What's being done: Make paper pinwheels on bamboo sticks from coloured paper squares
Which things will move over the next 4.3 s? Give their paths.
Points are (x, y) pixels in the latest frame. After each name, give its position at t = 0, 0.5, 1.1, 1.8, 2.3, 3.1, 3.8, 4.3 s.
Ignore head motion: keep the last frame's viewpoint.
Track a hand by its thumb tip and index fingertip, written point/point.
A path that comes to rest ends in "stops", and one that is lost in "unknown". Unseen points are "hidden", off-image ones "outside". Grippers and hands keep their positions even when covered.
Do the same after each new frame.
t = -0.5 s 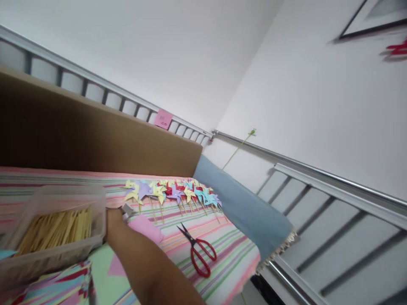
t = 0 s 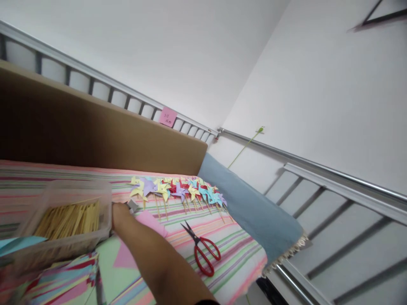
light blue paper pinwheel: hidden (36, 256) (123, 254) (119, 257) (124, 257) (128, 257) stops
right hand: (102, 208)/(105, 205) (143, 242)/(140, 251) (154, 250)/(152, 258) (158, 246)/(153, 251) (154, 250)/(151, 256) (157, 242)/(157, 244) (156, 241)/(156, 246) (156, 243)/(154, 243)

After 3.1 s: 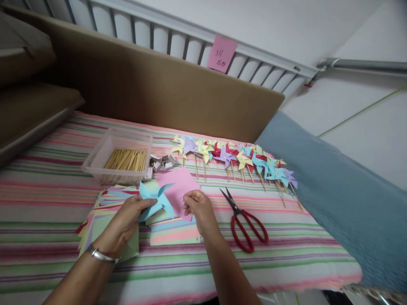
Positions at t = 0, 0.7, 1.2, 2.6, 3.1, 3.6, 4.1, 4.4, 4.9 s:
light blue paper pinwheel: (154, 199) (157, 200) (157, 201) (162, 206) (163, 206) (165, 207) (166, 208) (167, 206) (168, 202)
right hand: (185, 196)/(186, 198) (184, 195)/(184, 199) (184, 197)/(182, 196) (171, 207)/(169, 208) (171, 207)/(170, 209) (171, 207)/(172, 209) stops

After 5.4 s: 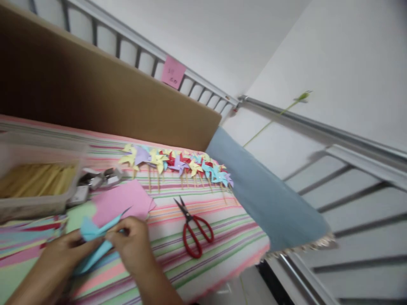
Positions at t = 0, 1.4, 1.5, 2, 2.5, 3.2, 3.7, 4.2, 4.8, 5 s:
light blue paper pinwheel: (97, 239) (33, 236) outside hidden hidden hidden (61, 256) (97, 237) (91, 241) (92, 241)
bamboo stick: hidden hidden hidden hidden hidden hidden (112, 217) (121, 216) (114, 221) (113, 222)
left hand: (108, 237)/(94, 252) (37, 234)/(37, 232) outside unknown

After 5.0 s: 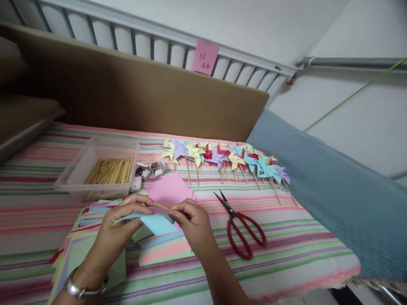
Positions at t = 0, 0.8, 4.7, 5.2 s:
light blue paper pinwheel: (153, 223) (151, 223) (248, 166) (248, 166)
bamboo stick: (165, 208) (162, 212) (256, 184) (256, 184)
right hand: (171, 212)/(169, 215) (168, 214)/(166, 217) (224, 190)/(222, 188) (122, 252)/(120, 242)

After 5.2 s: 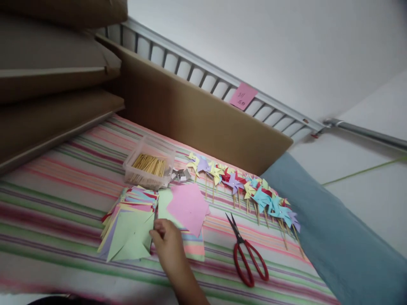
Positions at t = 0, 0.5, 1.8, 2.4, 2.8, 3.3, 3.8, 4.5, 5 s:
light green paper square: (132, 236) hidden (165, 191) (172, 189) (168, 188) (163, 189) (166, 193) stops
red-handled scissors: (245, 250) (245, 250) (243, 243) (242, 261) (207, 237) (188, 243) stops
right hand: (153, 233)/(152, 224) (157, 228)/(158, 232) (241, 237)/(240, 235) (245, 269)/(249, 258) (203, 252)/(203, 230) (180, 247)/(179, 245) (177, 245)/(177, 245) stops

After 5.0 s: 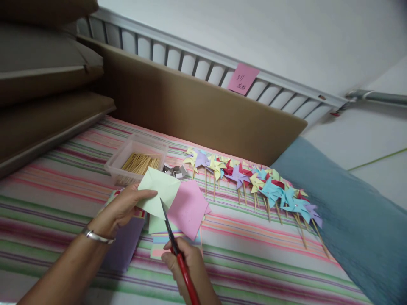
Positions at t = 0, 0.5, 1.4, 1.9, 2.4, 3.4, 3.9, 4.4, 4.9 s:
light green paper square: (158, 192) (164, 205) (170, 200) (151, 192) (154, 196) (152, 194) (178, 238) (187, 217) (152, 192)
red-handled scissors: (177, 251) (208, 236) (203, 235) (179, 251) (177, 253) (207, 241) (210, 237) (215, 230) (189, 248)
left hand: (162, 192)/(160, 190) (164, 206)/(165, 203) (176, 202)/(175, 197) (155, 192)/(155, 187) (157, 196)/(157, 190) (156, 196)/(156, 190) (180, 235)/(183, 235) (191, 216)/(191, 212) (158, 193)/(157, 184)
right hand: (160, 252)/(163, 252) (192, 234)/(195, 215) (189, 228)/(195, 214) (167, 255)/(166, 249) (164, 256)/(164, 252) (192, 240)/(191, 226) (197, 239)/(198, 221) (202, 223)/(208, 214) (174, 249)/(173, 234)

